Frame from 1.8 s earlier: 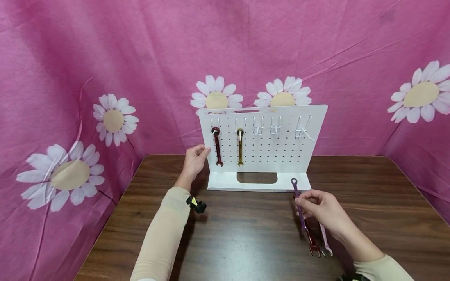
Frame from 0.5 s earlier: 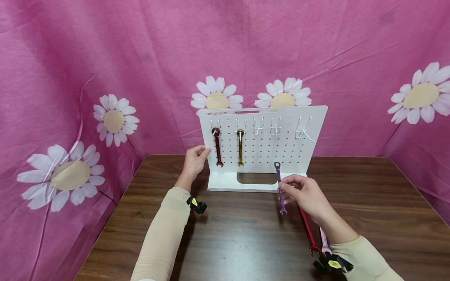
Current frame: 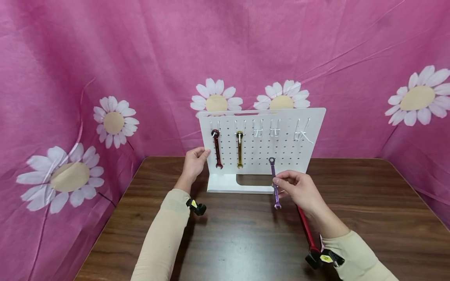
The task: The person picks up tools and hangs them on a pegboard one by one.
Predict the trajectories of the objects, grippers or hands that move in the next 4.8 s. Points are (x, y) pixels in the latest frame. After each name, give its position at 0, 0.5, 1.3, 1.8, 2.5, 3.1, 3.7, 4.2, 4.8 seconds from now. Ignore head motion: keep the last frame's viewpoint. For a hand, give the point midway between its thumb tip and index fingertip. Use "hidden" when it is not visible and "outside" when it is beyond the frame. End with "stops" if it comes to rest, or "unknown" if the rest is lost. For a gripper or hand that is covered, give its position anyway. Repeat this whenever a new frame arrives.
small purple wrench: (275, 183) (271, 179) (265, 167) (261, 160) (260, 157) (259, 151) (256, 145) stops
right hand: (279, 181) (276, 176) (269, 166) (265, 158) (265, 156) (264, 150) (266, 150) (269, 153) (277, 162)

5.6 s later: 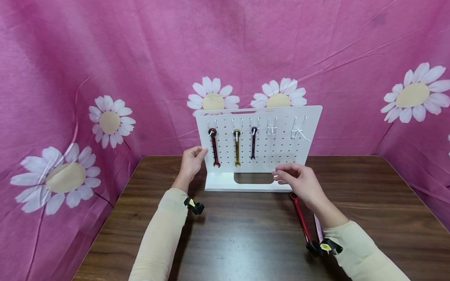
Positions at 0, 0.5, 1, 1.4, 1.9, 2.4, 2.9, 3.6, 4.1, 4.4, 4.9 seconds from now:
right hand: (281, 172) (287, 177) (290, 184) (295, 186) (300, 191) (305, 195) (315, 206) (324, 228) (327, 229) (328, 228) (324, 219)

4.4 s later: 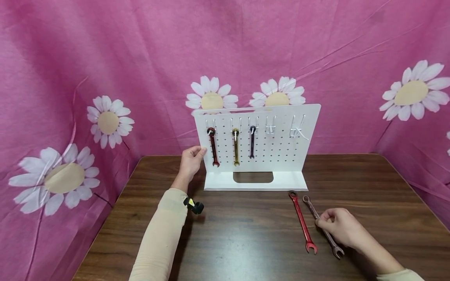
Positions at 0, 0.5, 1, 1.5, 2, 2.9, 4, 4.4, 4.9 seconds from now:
silver wrench: (322, 226) (319, 214) (308, 196) (295, 182) (284, 171) (275, 159) (269, 144) stops
right hand: (327, 226) (323, 217) (313, 196) (301, 183) (289, 171) (280, 159) (277, 151) (287, 168) (298, 197)

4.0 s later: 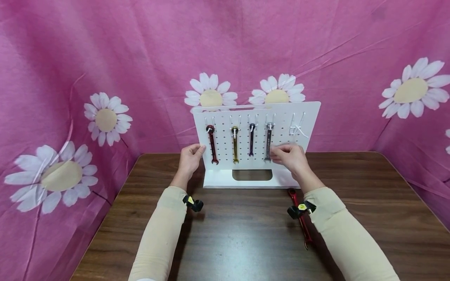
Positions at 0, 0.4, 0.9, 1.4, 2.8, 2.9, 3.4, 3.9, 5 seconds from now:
large red wrench: (301, 219) (301, 219) (301, 219) (301, 219) (308, 220) (308, 219) (309, 203) (316, 175) (298, 154)
right hand: (277, 149) (286, 166) (297, 195) (307, 212) (308, 220) (309, 219) (311, 204) (320, 176) (303, 154)

